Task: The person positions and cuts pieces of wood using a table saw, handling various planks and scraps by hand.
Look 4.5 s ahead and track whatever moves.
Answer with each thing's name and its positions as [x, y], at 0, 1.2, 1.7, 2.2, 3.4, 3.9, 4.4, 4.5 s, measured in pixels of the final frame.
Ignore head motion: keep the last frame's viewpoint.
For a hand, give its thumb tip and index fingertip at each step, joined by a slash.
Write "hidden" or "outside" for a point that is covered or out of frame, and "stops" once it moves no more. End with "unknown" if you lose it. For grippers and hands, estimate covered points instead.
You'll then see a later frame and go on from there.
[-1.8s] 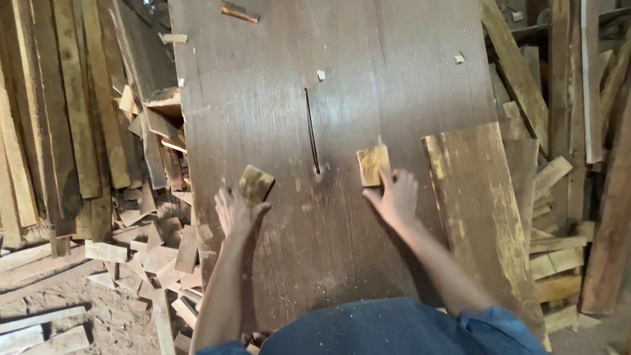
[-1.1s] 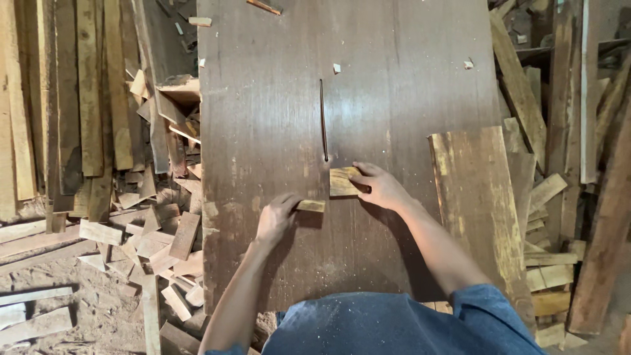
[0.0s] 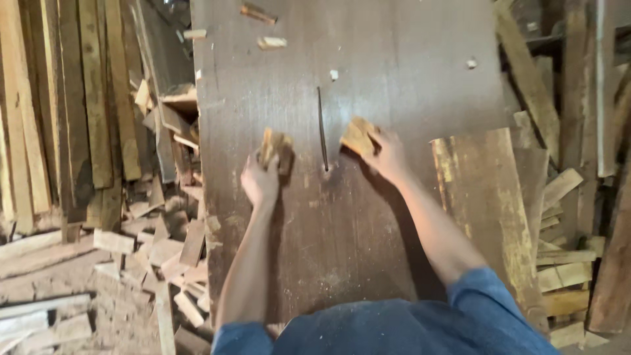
wide plank with yellow streaks: [487, 222] [487, 222] [487, 222] [487, 222] [435, 276] [272, 275] [232, 274] [230, 267]
left hand: [275, 157]/[261, 151] [391, 288]/[389, 284] [377, 269]/[376, 263] [380, 283]/[380, 277] [339, 286]/[339, 262] [231, 279]/[213, 264] [193, 287]/[170, 276] [160, 274]/[179, 264]
right hand: [363, 152]/[368, 127] outside outside [477, 338]/[481, 330] [490, 313]/[500, 309] [361, 280]/[370, 272] [318, 288]/[313, 296] [323, 277]/[313, 286]

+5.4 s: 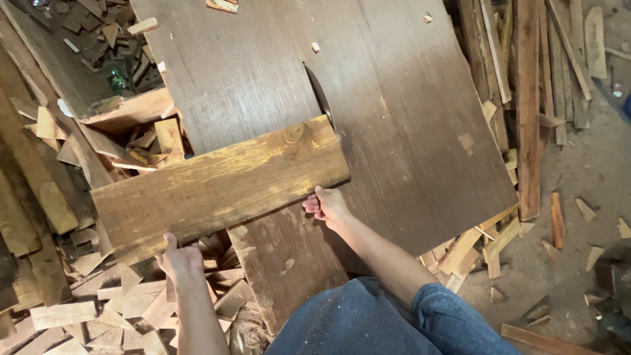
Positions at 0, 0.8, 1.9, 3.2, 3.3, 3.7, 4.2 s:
wide plank with yellow streaks: [223, 187] [214, 166] [249, 285] [394, 317] [393, 316] [390, 314] [382, 300]
left hand: [170, 235]/[153, 233] [157, 220]/[143, 217] [237, 320]/[239, 308] [339, 314]/[316, 294] [337, 315]/[316, 293] [335, 317]/[313, 296] [331, 312]/[311, 290]
right hand: [318, 187]/[312, 197] [307, 166]/[300, 177] [270, 260]/[269, 259] [381, 277]/[375, 262] [379, 276]/[372, 262] [375, 277]/[370, 263] [369, 273]/[365, 259]

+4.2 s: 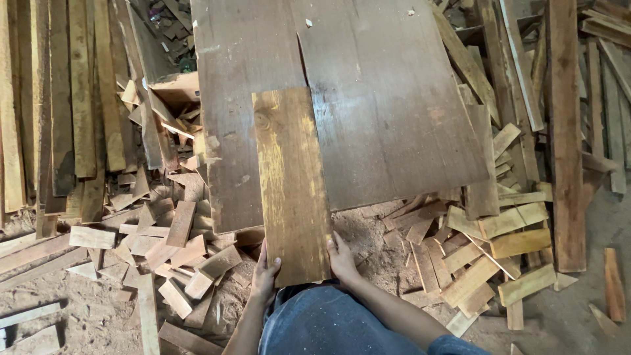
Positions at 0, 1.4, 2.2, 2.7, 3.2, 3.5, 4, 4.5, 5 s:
wide plank with yellow streaks: [292, 185] [295, 171] [288, 143] [289, 135] [289, 135] [292, 135] [291, 135] [293, 132] [293, 124]
left hand: [280, 261]/[269, 238] [286, 274]/[276, 235] [281, 240]/[272, 202] [282, 230]/[273, 192] [290, 231]/[276, 196] [295, 234]/[281, 198] [301, 229]/[285, 197] [304, 227]/[288, 195] [303, 218]/[288, 184]
right hand: [329, 240]/[331, 231] [341, 278]/[334, 240] [334, 227]/[330, 207] [332, 217]/[329, 197] [336, 219]/[334, 198] [344, 218]/[339, 198] [352, 213]/[343, 192] [352, 214]/[349, 195] [356, 201]/[346, 185]

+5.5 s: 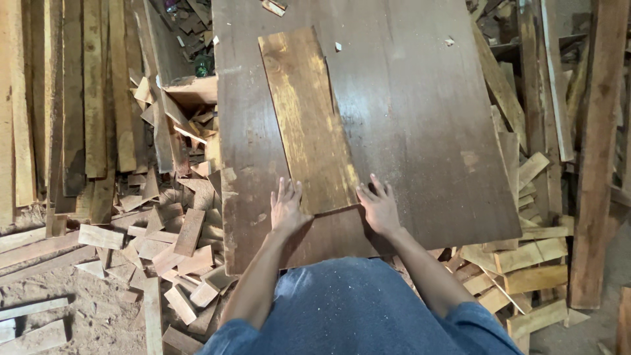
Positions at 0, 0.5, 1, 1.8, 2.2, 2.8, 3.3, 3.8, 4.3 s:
wide plank with yellow streaks: [308, 120] [308, 109] [307, 91] [305, 66] [296, 55] [292, 34] [243, 226] [252, 262] [394, 243]
thin tapered wood strip: hidden hidden hidden [340, 84] [359, 99] [424, 48] hidden hidden hidden
left hand: [310, 218]/[298, 182] [314, 207]/[301, 173] [313, 185]/[301, 152] [312, 150]/[299, 119] [294, 143]/[281, 115] [305, 123]/[272, 100] [235, 307]/[205, 282] [149, 319]/[144, 328] [302, 237]/[292, 236]
right hand: [365, 204]/[359, 189] [364, 192]/[360, 182] [362, 171]/[358, 162] [361, 138]/[356, 130] [388, 154]/[380, 139] [416, 160]/[440, 133] [421, 206]/[445, 192] [340, 235]/[352, 210] [471, 218]/[496, 222]

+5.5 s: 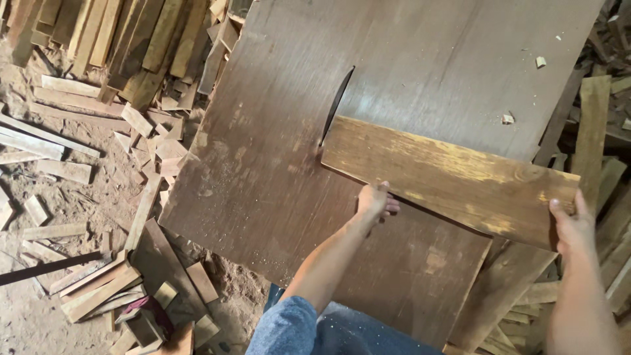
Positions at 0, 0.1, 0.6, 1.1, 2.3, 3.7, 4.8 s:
wide plank with yellow streaks: [446, 181] [444, 177] [433, 180] [427, 196] [404, 230] [377, 242] [368, 263]
left hand: [387, 182]/[392, 194] [383, 177]/[389, 187] [372, 174]/[375, 188] [361, 180]/[363, 196] [366, 222]/[364, 231] [342, 222]/[338, 231] [346, 233]/[339, 240]
right hand: [549, 196]/[570, 179] [547, 193]/[569, 175] [527, 214]/[550, 202] [505, 252]/[527, 244] [445, 321]/[460, 305] [389, 334]/[400, 323] outside

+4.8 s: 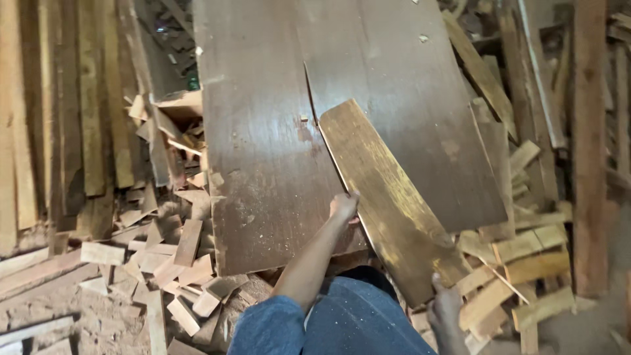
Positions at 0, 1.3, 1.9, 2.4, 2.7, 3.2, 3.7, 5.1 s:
wide plank with yellow streaks: [389, 200] [428, 234] outside hidden hidden hidden hidden hidden
wide pale brown plank: [496, 170] [496, 170] [496, 170] [496, 170] [496, 170] [496, 170] [496, 170] [585, 156]
left hand: [359, 191]/[356, 203] [407, 221]/[403, 220] [385, 246]/[372, 240] [434, 278]/[428, 274] [490, 299]/[510, 285] [509, 256]/[512, 262] [454, 218]/[460, 196] [407, 211]/[403, 192]
right hand: [437, 273]/[441, 264] [452, 334]/[442, 326] outside [443, 345]/[434, 331] [537, 292]/[509, 256] [507, 261]/[502, 253] [447, 275]/[445, 283] [487, 241]/[480, 244]

